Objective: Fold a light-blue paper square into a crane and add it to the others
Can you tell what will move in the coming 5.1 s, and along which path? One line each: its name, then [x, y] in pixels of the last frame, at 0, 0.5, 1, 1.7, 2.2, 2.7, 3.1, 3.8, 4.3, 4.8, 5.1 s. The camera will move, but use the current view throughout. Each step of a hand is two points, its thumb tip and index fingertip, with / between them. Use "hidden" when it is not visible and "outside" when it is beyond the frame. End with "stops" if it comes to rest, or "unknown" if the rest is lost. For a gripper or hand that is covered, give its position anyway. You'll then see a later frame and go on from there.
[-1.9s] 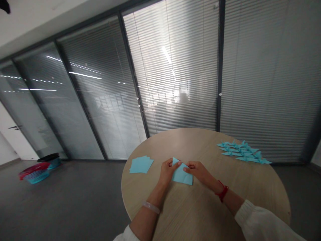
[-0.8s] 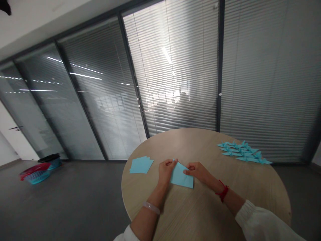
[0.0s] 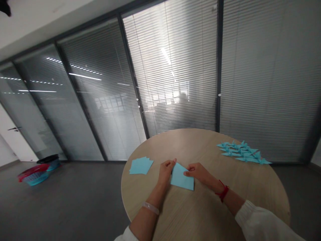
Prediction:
left hand: [178, 160]/[175, 169] [183, 166]/[178, 171] [184, 168]/[179, 172] [182, 165]/[177, 169] [181, 164]/[176, 168] [183, 166]/[179, 166] [179, 162]/[178, 168] [179, 162]/[179, 165] [177, 160]/[177, 163] [175, 160]/[176, 162] [174, 159]/[175, 161]
right hand: [183, 174]/[187, 175] [183, 173]/[186, 175] [184, 170]/[186, 175] [185, 169]/[186, 174] [186, 169]/[187, 174] [186, 169]/[187, 175] [185, 169]/[187, 175] [184, 170]/[186, 176] [185, 169]/[186, 176] [188, 162]/[188, 167] [186, 169]/[188, 171]

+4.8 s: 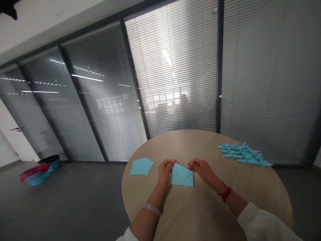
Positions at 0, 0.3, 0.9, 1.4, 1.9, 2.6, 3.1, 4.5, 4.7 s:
light-blue folded origami paper: [182, 176] [181, 173] [184, 171] [180, 161] [184, 162] [185, 163] [185, 163] [185, 170] [185, 170]
left hand: [175, 160]/[176, 162] [174, 160]/[175, 162] [182, 166]/[181, 168] [177, 162]/[178, 162] [180, 163]/[183, 165] [184, 168]/[183, 167] [184, 169]/[182, 168] [183, 167]/[176, 156] [184, 168]/[177, 156]
right hand: [188, 163]/[188, 168] [186, 170]/[188, 172] [189, 164]/[187, 153] [184, 175]/[183, 171] [188, 165]/[188, 167] [189, 164]/[190, 159] [188, 166]/[187, 155] [186, 170]/[188, 169] [186, 169]/[188, 169]

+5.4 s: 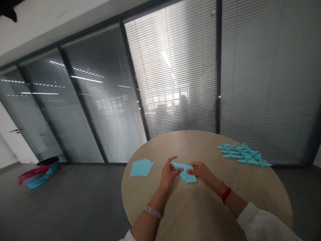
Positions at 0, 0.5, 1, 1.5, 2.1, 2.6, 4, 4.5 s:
left hand: [184, 169]/[178, 158] [180, 164]/[181, 164] [178, 162]/[180, 163] [176, 161]/[178, 163] [175, 160]/[175, 165] [179, 162]/[179, 169] [183, 166]/[181, 173] [184, 166]/[182, 173]

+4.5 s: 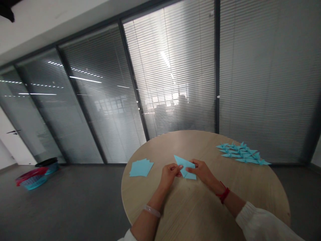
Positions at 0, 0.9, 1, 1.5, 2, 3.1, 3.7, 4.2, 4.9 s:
right hand: [186, 169]/[186, 166] [187, 166]/[188, 165] [187, 165]/[188, 164] [188, 164]/[189, 163] [188, 162]/[187, 164] [184, 171]/[183, 169] [190, 167]/[188, 166] [190, 164]/[186, 155] [188, 164]/[183, 161]

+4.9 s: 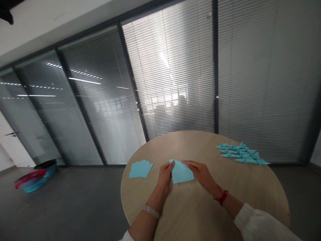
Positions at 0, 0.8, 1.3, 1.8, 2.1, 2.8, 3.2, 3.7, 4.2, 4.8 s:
light-blue folded origami paper: [181, 173] [179, 174] [182, 179] [182, 179] stops
left hand: [176, 162]/[178, 167] [177, 163]/[177, 166] [183, 167]/[182, 169] [181, 165]/[182, 169] [181, 165]/[182, 169] [179, 164]/[180, 168] [177, 163]/[179, 168] [182, 167]/[179, 172] [184, 171]/[181, 171] [184, 170]/[181, 170]
right hand: [188, 165]/[182, 162] [187, 172]/[178, 170] [184, 172]/[186, 177] [184, 173]/[186, 177] [184, 174]/[186, 177] [184, 175]/[186, 178] stops

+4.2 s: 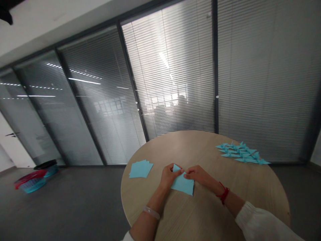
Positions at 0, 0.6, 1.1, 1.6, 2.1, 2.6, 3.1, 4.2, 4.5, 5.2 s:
light-blue folded origami paper: [183, 182] [183, 182] [181, 180] [181, 179] [181, 179] [184, 175] [188, 175] [180, 166] [182, 169] [183, 170]
left hand: [184, 171]/[182, 171] [184, 171]/[181, 170] [182, 168]/[179, 168] [182, 168]/[179, 166] [182, 169]/[178, 167] [178, 163]/[178, 167] [183, 168]/[183, 170] [180, 165]/[181, 168] [184, 168]/[184, 170] [185, 170]/[187, 170]
right hand: [184, 175]/[188, 180] [184, 174]/[187, 180] [184, 173]/[186, 178] [185, 173]/[188, 178] [185, 173]/[187, 178] [188, 165]/[189, 171] [190, 163]/[189, 166] [185, 170]/[184, 172] [185, 168]/[187, 170] [187, 168]/[189, 170]

